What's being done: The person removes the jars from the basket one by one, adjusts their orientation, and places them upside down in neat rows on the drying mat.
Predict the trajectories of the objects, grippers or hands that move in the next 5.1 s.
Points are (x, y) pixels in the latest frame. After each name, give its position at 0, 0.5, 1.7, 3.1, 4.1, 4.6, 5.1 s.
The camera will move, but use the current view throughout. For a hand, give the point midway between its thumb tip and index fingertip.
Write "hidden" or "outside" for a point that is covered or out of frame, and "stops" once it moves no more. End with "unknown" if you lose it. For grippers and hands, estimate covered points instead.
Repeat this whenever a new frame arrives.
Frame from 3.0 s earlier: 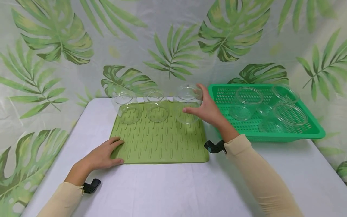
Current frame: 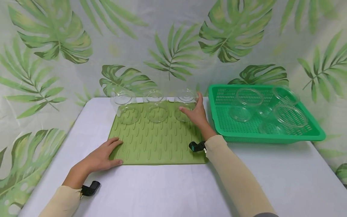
right hand: (192, 99) (194, 98) (231, 89) (251, 96) (248, 98) stops

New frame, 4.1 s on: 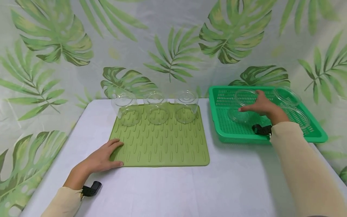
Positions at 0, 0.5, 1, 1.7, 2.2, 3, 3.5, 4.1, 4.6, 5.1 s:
clear plastic jar: (243, 106) (242, 106) (240, 106) (248, 93) (251, 92) (243, 96) (240, 98) (239, 96) (232, 98) (223, 102)
right hand: (249, 99) (248, 99) (247, 99) (255, 86) (259, 87) (251, 93) (247, 98) (244, 96) (237, 100) (228, 105)

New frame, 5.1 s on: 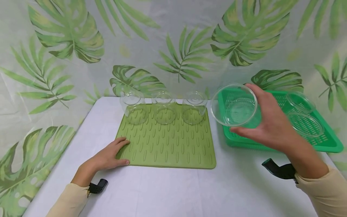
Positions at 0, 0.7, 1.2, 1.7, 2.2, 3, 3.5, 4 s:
clear plastic jar: (236, 107) (219, 115) (208, 117) (206, 119) (205, 120) (197, 118) (191, 120) (188, 119)
right hand: (240, 109) (218, 116) (207, 118) (204, 120) (202, 122) (196, 119) (190, 122) (187, 121)

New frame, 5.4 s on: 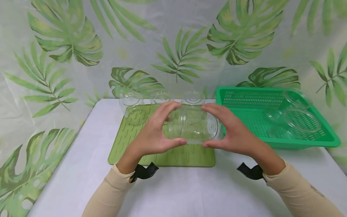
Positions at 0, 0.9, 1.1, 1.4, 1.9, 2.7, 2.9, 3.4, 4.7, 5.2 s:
clear plastic jar: (194, 124) (200, 118) (199, 117) (195, 117) (197, 113) (195, 121) (198, 123) (203, 125) (179, 126) (174, 128)
left hand: (186, 124) (183, 115) (182, 113) (178, 113) (181, 112) (169, 125) (156, 132) (127, 143) (122, 154) (122, 153)
right hand: (205, 126) (216, 112) (214, 111) (211, 111) (211, 110) (211, 114) (212, 116) (215, 120) (186, 118) (180, 120)

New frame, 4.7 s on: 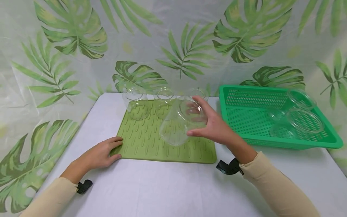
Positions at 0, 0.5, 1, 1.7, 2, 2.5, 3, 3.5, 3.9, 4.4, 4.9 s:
clear plastic jar: (182, 122) (177, 124) (174, 122) (161, 123) (153, 125) (145, 125) (140, 126) (135, 129) (132, 128) stops
right hand: (190, 114) (184, 116) (179, 114) (165, 115) (157, 117) (149, 117) (144, 118) (138, 121) stops

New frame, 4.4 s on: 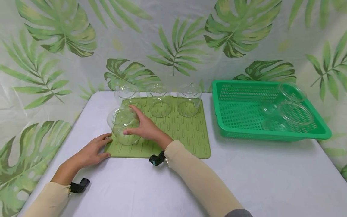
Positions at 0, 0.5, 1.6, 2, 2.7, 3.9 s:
right hand: (128, 118) (129, 118) (147, 121) (190, 112) (267, 86) (291, 90)

